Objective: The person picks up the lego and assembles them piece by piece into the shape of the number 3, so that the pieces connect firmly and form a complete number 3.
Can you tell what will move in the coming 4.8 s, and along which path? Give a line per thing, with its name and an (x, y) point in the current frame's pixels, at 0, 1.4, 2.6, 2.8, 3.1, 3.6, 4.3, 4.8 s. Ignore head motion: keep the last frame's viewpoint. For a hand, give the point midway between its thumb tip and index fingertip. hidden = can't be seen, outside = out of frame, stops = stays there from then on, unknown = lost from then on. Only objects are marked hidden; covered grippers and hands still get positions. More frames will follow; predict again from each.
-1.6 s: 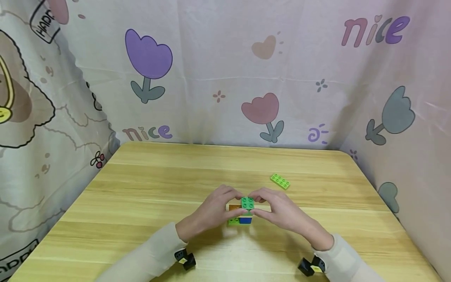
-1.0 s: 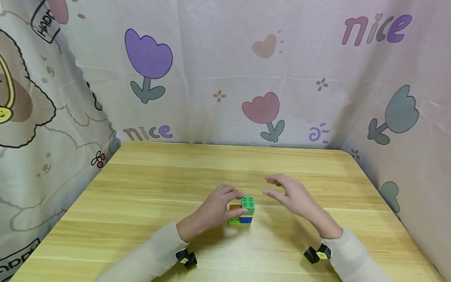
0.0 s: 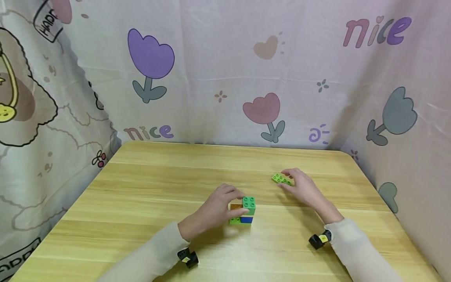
lime green flat lego plate: (283, 179) (282, 181) (276, 179) (274, 181) (270, 181) (266, 185) (257, 193) (249, 198)
right hand: (278, 180) (280, 183) (275, 182) (272, 184) (269, 185) (264, 189) (256, 198) (249, 202)

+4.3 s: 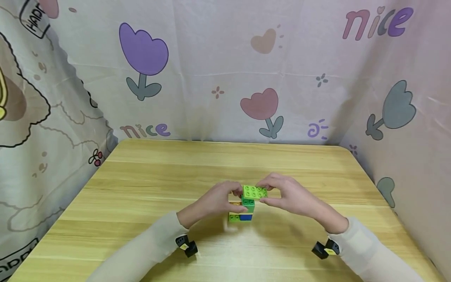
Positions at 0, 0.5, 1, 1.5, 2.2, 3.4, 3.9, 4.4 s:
lime green flat lego plate: (255, 193) (247, 197) (243, 199) stops
green square lego brick: (249, 205) (249, 205) (249, 205) (249, 205) (249, 205) (249, 205) (249, 205) (249, 215)
left hand: (241, 207) (242, 207) (242, 207) (243, 206) (242, 208) (234, 203) (232, 204) (230, 205)
right hand: (254, 197) (246, 201) (242, 201) (240, 202) (241, 203) (242, 203) (244, 208) (245, 207)

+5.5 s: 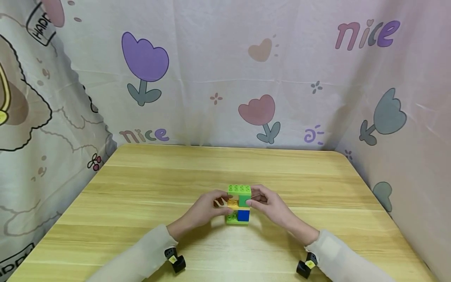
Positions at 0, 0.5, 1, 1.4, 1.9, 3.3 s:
lime green flat lego plate: (240, 190) (240, 185) (239, 181) (240, 179) (240, 178) (240, 183)
green square lego brick: (244, 201) (245, 195) (244, 190) stops
lime, blue and orange lego stack: (238, 213) (240, 211) (240, 208) (240, 205) stops
left hand: (229, 206) (230, 204) (231, 201) (230, 198) (231, 195) (230, 200)
right hand: (242, 197) (244, 191) (243, 190) stops

